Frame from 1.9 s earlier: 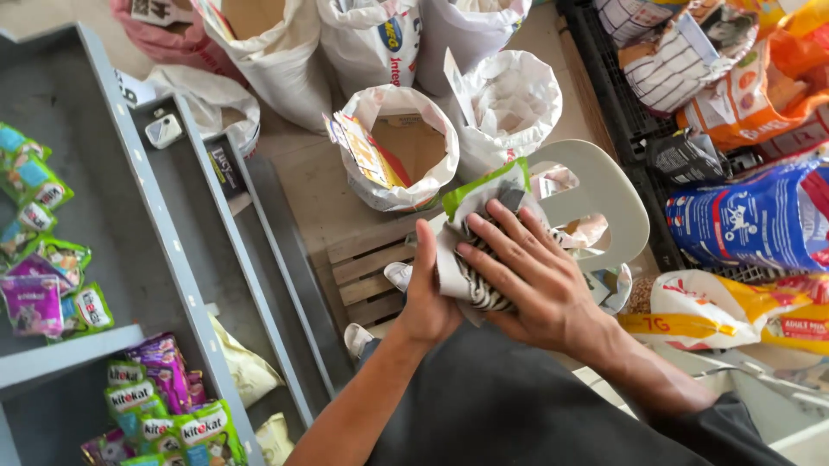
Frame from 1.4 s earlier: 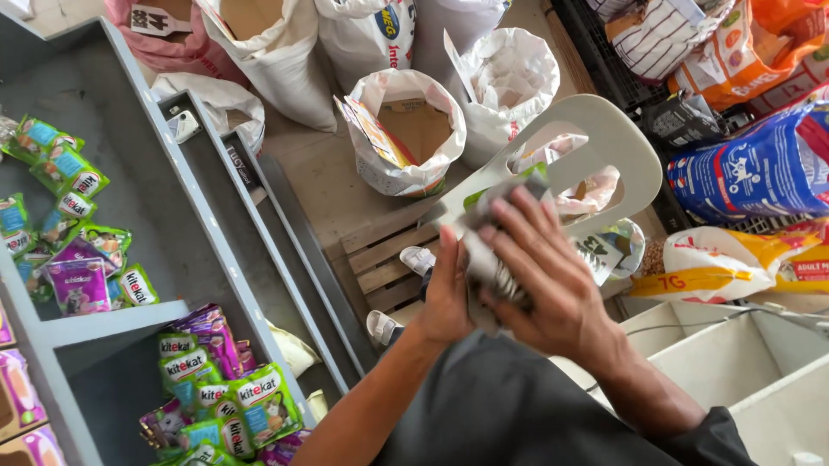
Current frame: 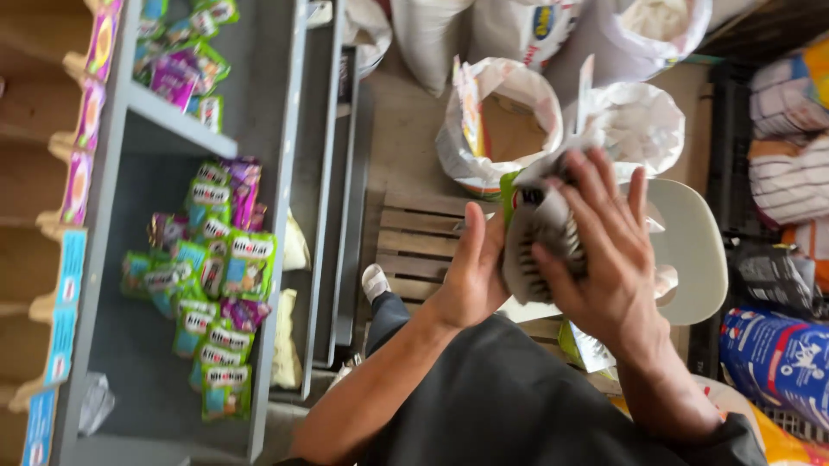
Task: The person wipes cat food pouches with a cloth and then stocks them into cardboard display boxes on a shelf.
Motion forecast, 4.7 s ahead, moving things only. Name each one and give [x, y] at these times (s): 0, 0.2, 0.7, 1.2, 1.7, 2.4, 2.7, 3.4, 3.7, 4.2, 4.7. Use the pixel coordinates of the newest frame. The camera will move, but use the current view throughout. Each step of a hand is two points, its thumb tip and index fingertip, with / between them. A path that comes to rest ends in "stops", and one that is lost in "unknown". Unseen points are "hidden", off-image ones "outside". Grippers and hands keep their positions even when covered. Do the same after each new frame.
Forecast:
green Kitekat cat food pouch: [525, 220] [548, 208] [559, 222] [579, 257] [576, 256] [562, 257] [565, 256] [561, 252] [554, 253] [543, 250] [535, 246]
grey striped cloth: [547, 236] [522, 248] [536, 263] [596, 288] [558, 296] [581, 284] [572, 282] [540, 305] [535, 314] [542, 301] [545, 303]
left hand: [461, 204]/[545, 190] [461, 203]/[550, 197] [468, 221]/[559, 215] [504, 247]/[595, 234] [492, 248]/[571, 241] [486, 248]/[570, 232] [482, 247]/[566, 236] [473, 249]/[556, 238] [473, 242]/[553, 223] [503, 246]/[549, 234] [495, 245]/[545, 228]
right hand: [531, 251]/[546, 187] [507, 285]/[514, 218] [514, 302]/[533, 235] [565, 306]/[605, 252] [539, 320]/[563, 261] [555, 303]/[583, 245] [540, 307]/[569, 247] [527, 336]/[535, 279] [515, 348]/[522, 290] [521, 337]/[536, 281] [527, 329]/[536, 275]

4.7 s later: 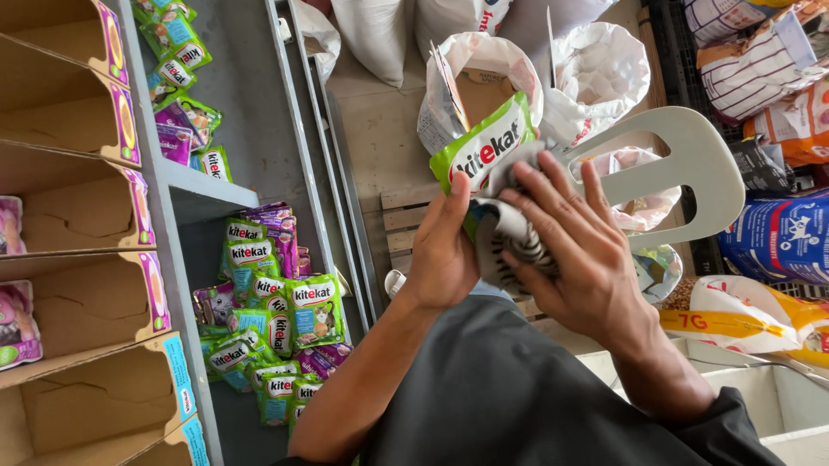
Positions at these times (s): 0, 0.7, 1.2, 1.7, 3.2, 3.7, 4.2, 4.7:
green Kitekat cat food pouch: [500, 171] [484, 170] [460, 176] [415, 188] outside outside outside outside
grey striped cloth: [518, 230] [501, 240] [511, 249] [467, 280] [474, 433] outside outside outside
left hand: [455, 176]/[508, 152] [433, 177]/[496, 144] [418, 185]/[472, 140] [358, 202]/[421, 142] outside outside outside outside
right hand: [504, 263]/[504, 200] [494, 285]/[488, 230] [503, 285]/[493, 236] [477, 316]/[454, 263] [475, 427]/[448, 428] outside outside outside

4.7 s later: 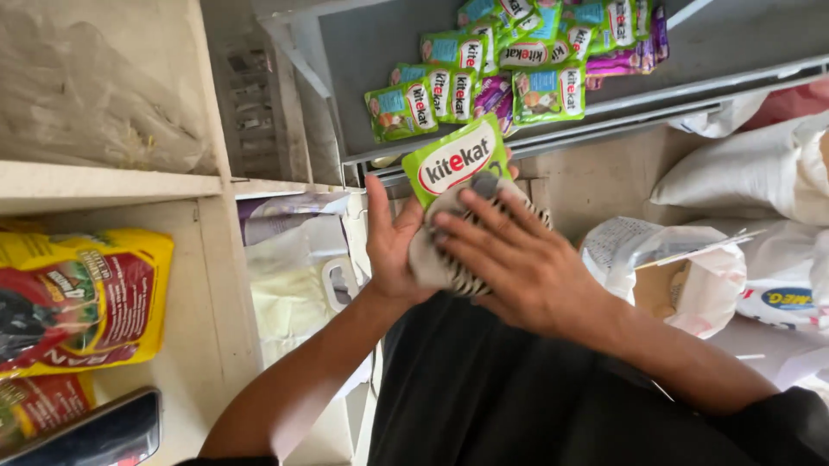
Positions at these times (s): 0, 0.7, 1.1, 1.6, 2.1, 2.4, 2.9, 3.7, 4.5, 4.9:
green Kitekat cat food pouch: [464, 188] [453, 171] [463, 188] [462, 186] [485, 166] [479, 174] [490, 167] [484, 170] [470, 181] [477, 182]
grey striped cloth: [464, 239] [537, 196] [486, 175] [464, 188] [546, 194] [665, 151] [466, 214] [477, 194] [484, 187] [472, 198]
left hand: [365, 177]/[480, 158] [360, 162]/[458, 133] [386, 172]/[473, 155] [386, 169]/[476, 147] [419, 154]/[455, 127] [418, 155]/[479, 133] [415, 168]/[491, 148] [407, 180]/[490, 153] [411, 175]/[485, 155] [415, 179]/[484, 154]
right hand: [478, 287]/[448, 228] [526, 216]/[525, 164] [474, 216]/[467, 163] [459, 232]/[457, 162] [521, 189]/[519, 156] [618, 209]/[635, 145] [458, 253]/[468, 167] [463, 234]/[460, 169] [466, 240]/[458, 176] [454, 240]/[450, 172]

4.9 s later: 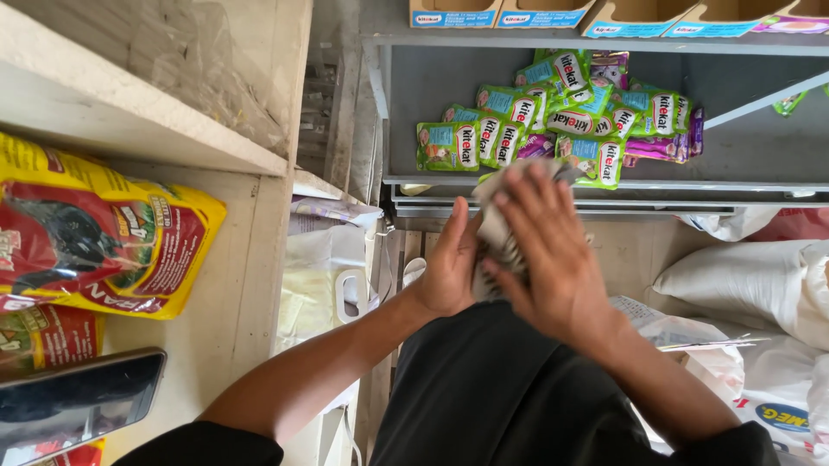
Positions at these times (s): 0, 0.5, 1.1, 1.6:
green Kitekat cat food pouch: [512, 214] [500, 204] [504, 209] [504, 190]
left hand: [454, 200]/[521, 189] [430, 187]/[519, 183] [445, 194]/[525, 184] [433, 182]/[513, 174]
right hand: [484, 263]/[496, 198] [495, 252]/[512, 191] [495, 253]/[504, 188] [501, 263]/[505, 201]

